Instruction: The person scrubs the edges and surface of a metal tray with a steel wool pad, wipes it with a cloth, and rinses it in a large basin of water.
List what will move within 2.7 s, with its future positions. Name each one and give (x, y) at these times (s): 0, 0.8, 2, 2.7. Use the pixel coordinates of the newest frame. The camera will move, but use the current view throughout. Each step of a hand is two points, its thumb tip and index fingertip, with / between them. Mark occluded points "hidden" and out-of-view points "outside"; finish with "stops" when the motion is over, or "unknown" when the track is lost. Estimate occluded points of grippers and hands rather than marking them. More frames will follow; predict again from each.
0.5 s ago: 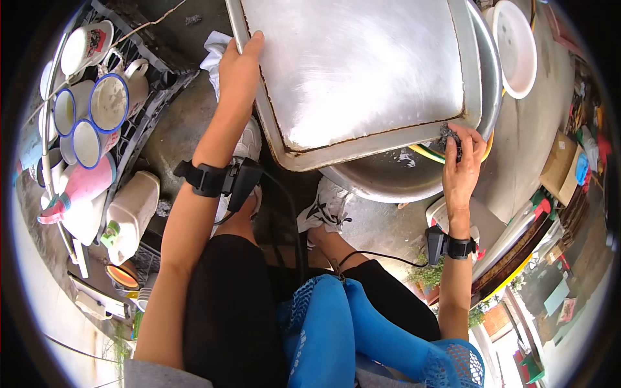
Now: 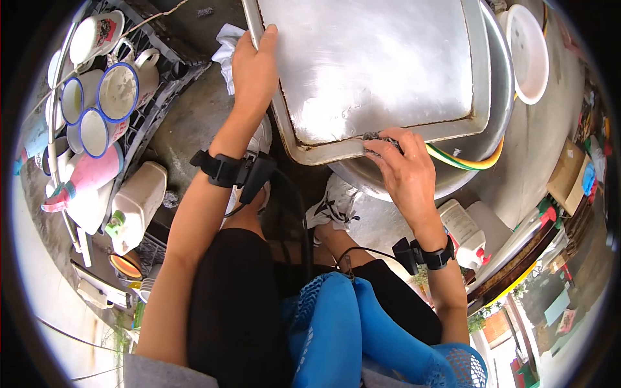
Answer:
steel wool pad: (379, 142) (376, 143) (349, 150) (310, 155)
right hand: (377, 154)/(376, 144) (377, 154)/(375, 142) (356, 164)/(349, 153) (318, 172)/(311, 160)

